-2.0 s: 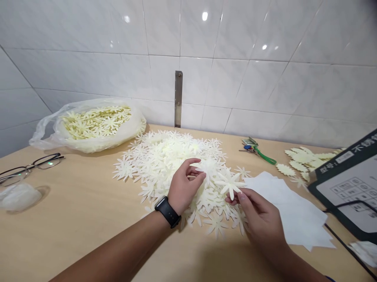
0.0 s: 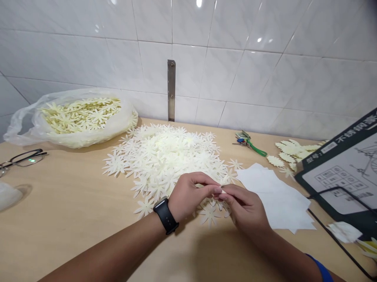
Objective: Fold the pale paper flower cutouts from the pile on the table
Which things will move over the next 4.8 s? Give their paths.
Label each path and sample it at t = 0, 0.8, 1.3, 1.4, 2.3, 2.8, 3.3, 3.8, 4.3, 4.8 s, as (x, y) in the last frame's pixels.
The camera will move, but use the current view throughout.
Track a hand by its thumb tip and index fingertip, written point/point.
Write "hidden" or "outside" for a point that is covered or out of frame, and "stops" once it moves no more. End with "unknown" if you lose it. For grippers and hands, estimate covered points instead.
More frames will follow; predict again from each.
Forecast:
stack of pale paper flower cutouts: (220, 190) (219, 188) (221, 180) (221, 178) (219, 188) (220, 184) (218, 188) (216, 181) (217, 182) (219, 184)
left hand: (221, 189)/(222, 193) (220, 190)/(223, 185) (203, 165)/(201, 172) (198, 160)/(194, 171) (219, 186)/(220, 189) (218, 185)/(222, 187) (217, 184)/(220, 189) (200, 166)/(194, 157) (213, 178)/(215, 178) (218, 184)/(220, 188)
right hand: (220, 194)/(215, 200) (223, 190)/(218, 196) (227, 187)/(223, 196) (228, 186)/(224, 196) (222, 191)/(218, 197) (223, 190)/(218, 195) (224, 192)/(219, 198) (225, 188)/(221, 197) (224, 188)/(221, 196) (223, 191)/(219, 197)

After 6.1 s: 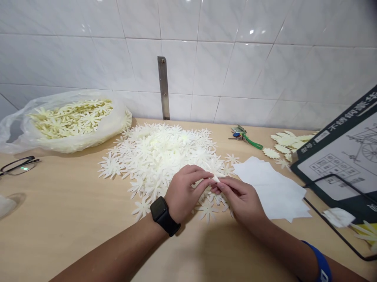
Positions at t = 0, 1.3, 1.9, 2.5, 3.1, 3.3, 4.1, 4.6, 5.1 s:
left hand: (212, 180)/(214, 178) (214, 182)/(218, 180) (212, 179)/(218, 182) (203, 169)/(204, 176) (200, 168)/(203, 165) (215, 181)/(218, 181) (211, 178)/(214, 184) (214, 182)/(217, 184) (213, 181)/(218, 183)

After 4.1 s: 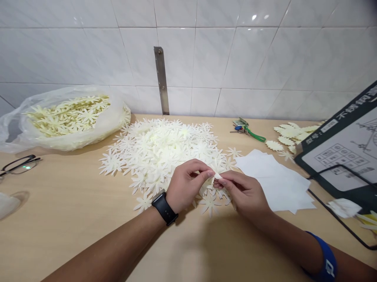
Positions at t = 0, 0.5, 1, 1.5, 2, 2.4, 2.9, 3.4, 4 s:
stack of pale paper flower cutouts: (215, 175) (217, 177) (217, 176) (215, 175) (215, 170) (215, 167) (218, 175) (218, 174) (215, 169)
thin pale paper flower cutout: hidden hidden hidden hidden (206, 158) (198, 153) hidden hidden hidden
left hand: (213, 172)/(216, 177) (216, 176)/(219, 177) (215, 174)/(220, 176) (211, 170)/(214, 175) (204, 160)/(203, 164) (197, 157)/(191, 150) (216, 174)/(219, 174) (216, 175)/(219, 180) (189, 154)/(190, 160)

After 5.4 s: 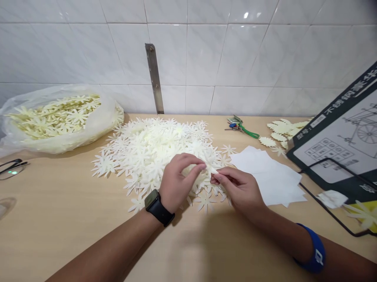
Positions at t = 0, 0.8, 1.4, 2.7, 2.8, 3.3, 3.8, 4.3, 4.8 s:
stack of pale paper flower cutouts: (211, 168) (213, 173) (210, 172) (212, 170) (212, 171) (209, 168) (215, 159) (218, 157) (212, 163)
left hand: (202, 164)/(204, 165) (210, 172)/(213, 177) (198, 160)/(199, 166) (208, 170)/(211, 174) (206, 168)/(208, 172) (196, 159)/(194, 162) (191, 154)/(187, 157) (183, 148)/(183, 159) (189, 157)/(192, 151)
right hand: (216, 176)/(213, 180) (215, 177)/(211, 184) (216, 176)/(212, 182) (214, 178)/(213, 182) (215, 177)/(212, 183) (216, 176)/(213, 181) (223, 170)/(218, 172) (224, 167)/(220, 170) (219, 171)/(216, 175)

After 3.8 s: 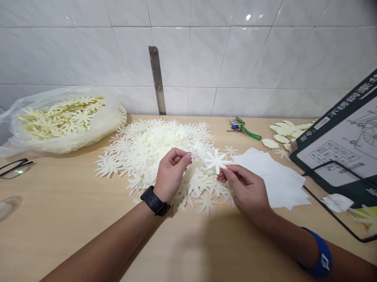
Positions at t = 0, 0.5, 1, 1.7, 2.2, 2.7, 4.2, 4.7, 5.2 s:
stack of pale paper flower cutouts: (217, 161) (220, 159) (214, 165) (214, 176) (214, 175) (211, 171) (216, 177) (218, 178) (215, 174)
left hand: (193, 155)/(189, 158) (185, 149)/(185, 160) (191, 158)/(194, 152) (212, 173)/(218, 178) (213, 173)/(217, 178) (204, 164)/(205, 168) (204, 166)/(204, 170) (221, 179)/(221, 178) (214, 171)/(213, 173)
right hand: (225, 171)/(220, 173) (226, 168)/(222, 171) (221, 173)/(218, 177) (216, 180)/(214, 184) (218, 178)/(212, 184) (221, 172)/(217, 172) (217, 176)/(224, 183) (216, 180)/(221, 186) (219, 174)/(220, 180)

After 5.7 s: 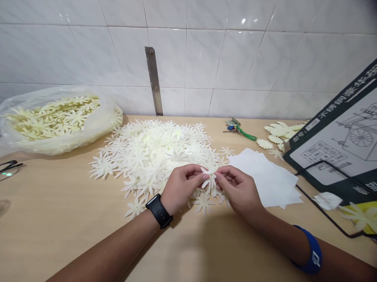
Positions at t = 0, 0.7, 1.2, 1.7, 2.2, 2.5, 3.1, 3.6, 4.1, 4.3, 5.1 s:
stack of pale paper flower cutouts: (211, 175) (209, 166) (211, 175) (215, 164) (209, 185) (215, 172) (211, 175) (213, 167) (210, 171) stops
left hand: (213, 174)/(210, 178) (199, 163)/(198, 159) (207, 169)/(202, 177) (208, 170)/(206, 166) (215, 180)/(207, 179) (208, 170)/(204, 171) (211, 175)/(209, 174) (198, 160)/(198, 162) (202, 164)/(198, 166) (205, 165)/(201, 171) (203, 165)/(200, 173)
right hand: (215, 173)/(216, 178) (221, 166)/(217, 168) (219, 172)/(218, 177) (221, 166)/(221, 157) (212, 180)/(212, 180) (221, 167)/(221, 175) (216, 174)/(214, 177) (220, 167)/(220, 174) (216, 171)/(215, 173) (219, 170)/(217, 174) (215, 170)/(215, 168)

